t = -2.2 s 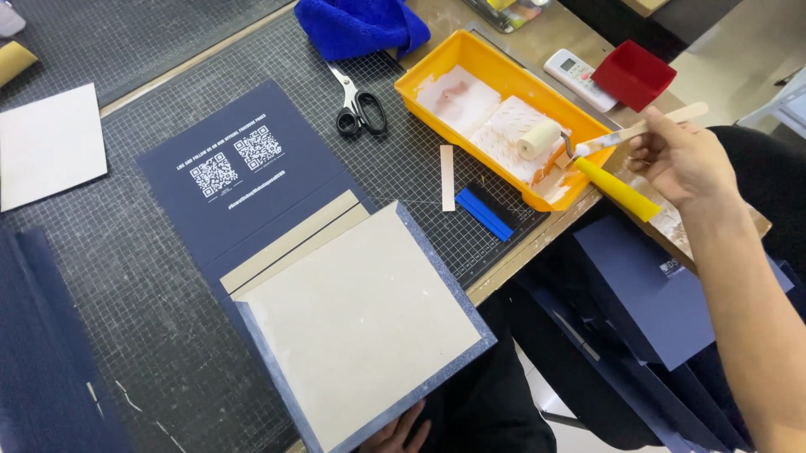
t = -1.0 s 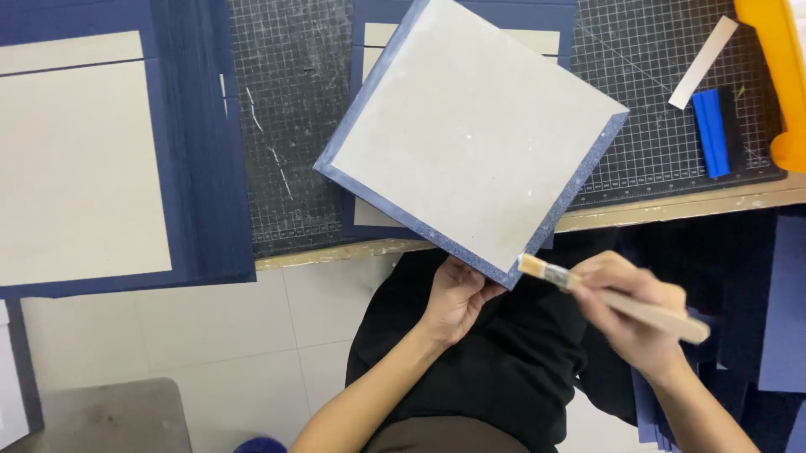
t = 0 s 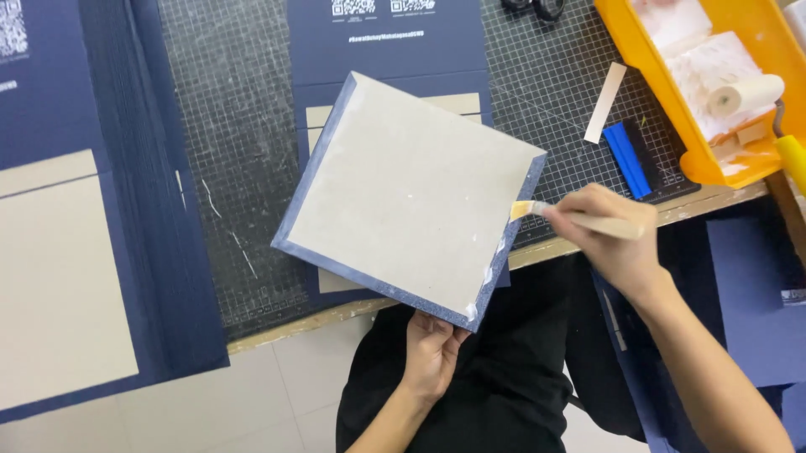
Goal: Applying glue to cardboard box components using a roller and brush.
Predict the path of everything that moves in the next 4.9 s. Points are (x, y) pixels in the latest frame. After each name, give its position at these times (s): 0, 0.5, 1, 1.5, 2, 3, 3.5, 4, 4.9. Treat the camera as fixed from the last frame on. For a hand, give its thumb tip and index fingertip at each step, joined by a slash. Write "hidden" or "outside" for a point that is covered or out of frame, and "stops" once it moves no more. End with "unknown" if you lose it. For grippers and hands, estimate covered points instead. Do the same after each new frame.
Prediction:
gray cardboard box with blue edges: (411, 199) (409, 200) (446, 228) (449, 222) (452, 216) (454, 215) (452, 216) (449, 208) (451, 209)
wooden-handled glue brush: (577, 219) (615, 144) (593, 139) (577, 102) (552, 112) (581, 169) (577, 178) (614, 273) (655, 307)
left hand: (455, 319)/(446, 295) (462, 318)/(449, 295) (540, 298)/(491, 267) (548, 283)/(499, 256) (547, 275)/(503, 252) (543, 266)/(504, 245) (537, 267)/(501, 245) (539, 266)/(503, 244) (504, 313)/(493, 280)
right hand: (548, 215)/(561, 218) (578, 137)/(592, 141) (565, 134)/(567, 131) (546, 99)/(543, 109) (534, 103)/(533, 112) (552, 170)/(553, 177) (548, 176)/(547, 175) (585, 275)/(586, 278) (612, 287)/(615, 282)

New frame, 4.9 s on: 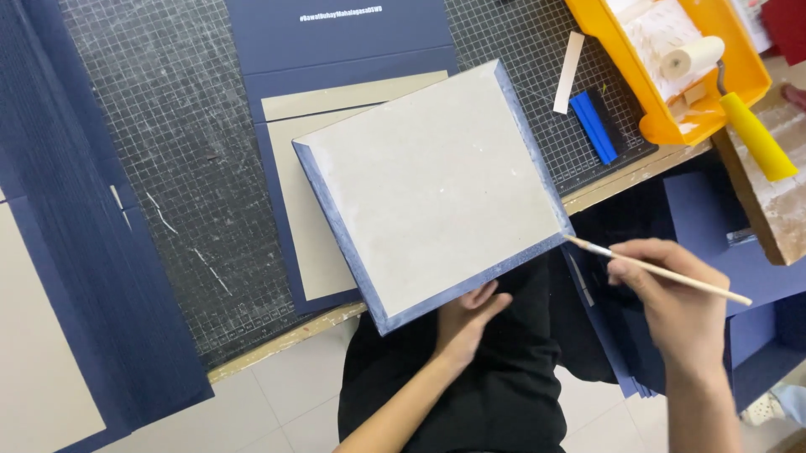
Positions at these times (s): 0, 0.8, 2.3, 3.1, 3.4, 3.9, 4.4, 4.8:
wooden-handled glue brush: (657, 269) (611, 210) (558, 329) (664, 217) (677, 197) (525, 67) (539, 99) (578, 155)
left hand: (505, 294)/(483, 262) (345, 310)/(417, 285) (410, 336)/(421, 292) (414, 336)/(425, 291) (408, 333)/(421, 291) (393, 326)/(410, 288) (388, 322)/(404, 288) (387, 321)/(402, 289)
right hand: (614, 256)/(616, 250) (613, 203)/(600, 189) (523, 321)/(525, 303) (645, 200)/(634, 205) (660, 181)/(646, 187) (503, 65)/(491, 70) (522, 97)/(517, 108) (558, 151)/(547, 162)

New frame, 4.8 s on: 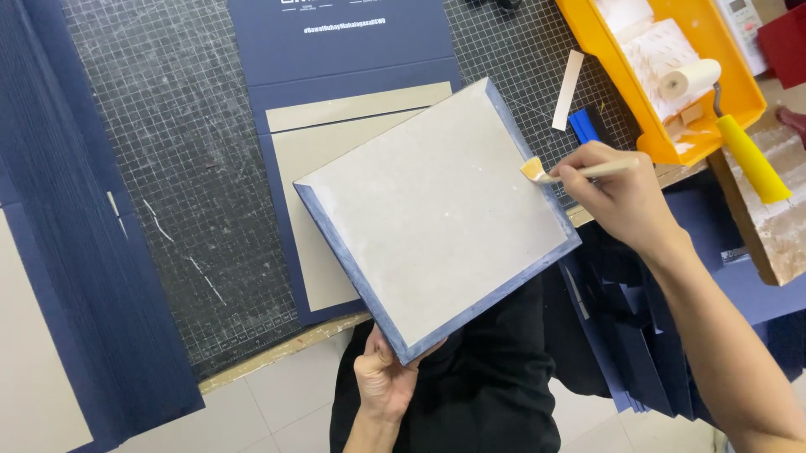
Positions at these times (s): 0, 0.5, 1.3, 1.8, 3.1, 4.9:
gray cardboard box with blue edges: (438, 219) (438, 219) (458, 220) (457, 217) (459, 209) hidden
wooden-handled glue brush: (579, 172) (619, 239) (551, 345) (665, 234) (557, 353) (701, 110)
left hand: (384, 332)/(399, 300) (381, 333)/(395, 296) (426, 344)/(436, 297) (430, 342)/(438, 297) (429, 338)/(439, 295) unknown
right hand: (559, 168)/(548, 178) (599, 235)/(590, 246) (527, 338)/(526, 320) (655, 223)/(639, 220) (536, 359)/(532, 338) (675, 112)/(680, 136)

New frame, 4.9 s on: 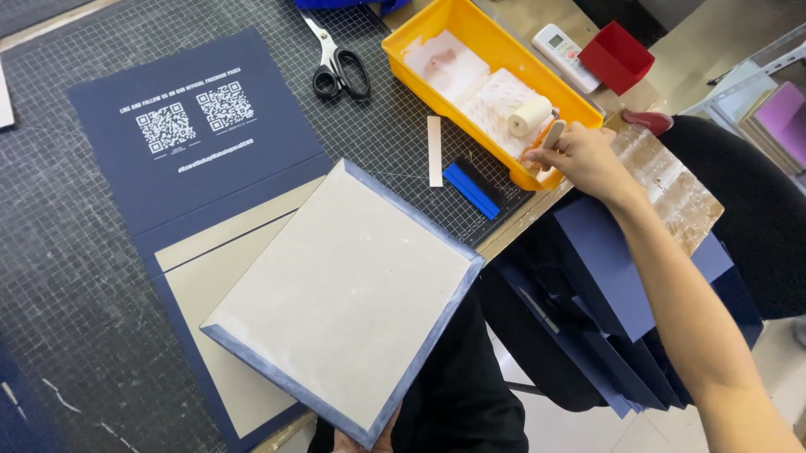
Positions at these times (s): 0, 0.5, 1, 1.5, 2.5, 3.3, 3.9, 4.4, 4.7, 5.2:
gray cardboard box with blue edges: hidden (403, 307) (398, 323) (400, 322) (396, 315) (386, 309) (383, 314) stops
wooden-handled glue brush: (549, 143) (478, 198) (362, 237) (370, 263) (290, 366) (301, 394) (336, 234) (331, 301) (317, 288) (331, 350)
right hand: (528, 151)/(543, 168) (465, 188)/(466, 193) (348, 237)/(346, 236) (352, 260)/(350, 266) (274, 377)/(271, 380) (292, 400)/(288, 388) (334, 246)/(320, 236) (331, 312)/(319, 298) (317, 310)/(311, 294) (325, 365)/(315, 353)

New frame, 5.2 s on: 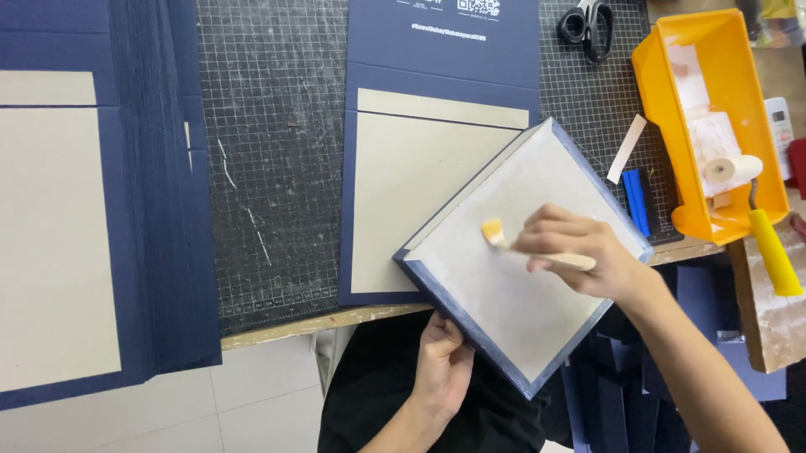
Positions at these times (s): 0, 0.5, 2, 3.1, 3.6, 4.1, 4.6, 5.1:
gray cardboard box with blue edges: (526, 258) (525, 260) (535, 251) (537, 249) (522, 254) (512, 254) (482, 251) (484, 247)
wooden-handled glue brush: (538, 253) (556, 248) (585, 262) (648, 358) outside (763, 216) (780, 207) outside
left hand: (463, 319)/(458, 312) (458, 317)/(458, 308) (459, 315)/(457, 310) (461, 316)/(462, 305) (444, 316)/(459, 288) (483, 352)/(481, 325) (452, 348)/(449, 323) (455, 344)/(449, 317)
right hand: (528, 262)/(513, 249) (537, 262)/(519, 249) (572, 261)/(573, 262) (628, 353)/(625, 348) outside (743, 207)/(737, 216) (786, 194)/(764, 205) outside

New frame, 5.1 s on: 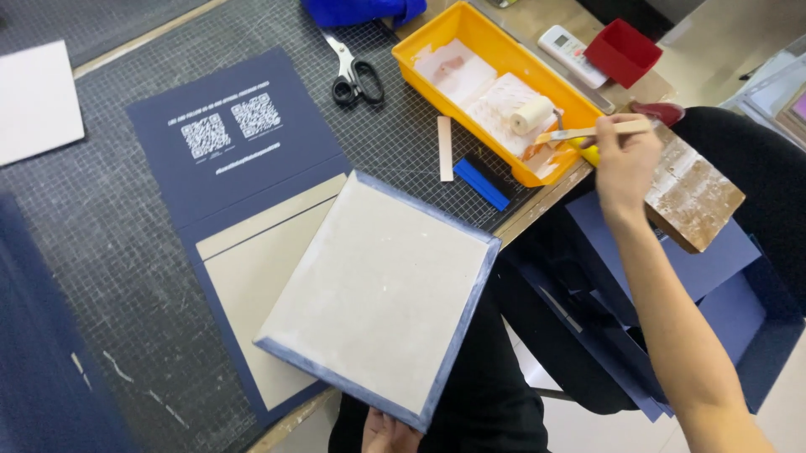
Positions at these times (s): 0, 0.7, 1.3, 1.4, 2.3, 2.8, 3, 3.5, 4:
gray cardboard box with blue edges: (380, 299) (380, 284) (377, 285) (377, 284) (379, 274) (377, 275) (367, 288) (355, 294) (356, 293)
wooden-handled glue brush: (592, 131) (458, 323) (524, 263) (504, 276) (455, 380) (501, 269) (519, 211) (365, 174) (458, 235)
left hand: (386, 406)/(387, 377) (383, 397)/(385, 375) (378, 397)/(383, 369) (379, 398)/(383, 370) (379, 393)/(383, 367) (375, 392)/(380, 364) (369, 403)/(367, 374) (344, 414)/(346, 391) (344, 412)/(344, 387)
right hand: (599, 118)/(589, 130) (455, 316)/(451, 317) (513, 264)/(509, 267) (493, 275)/(495, 272) (442, 401)/(447, 382) (500, 256)/(494, 278) (513, 203)/(506, 210) (364, 172)/(357, 176) (453, 228)/(447, 232)

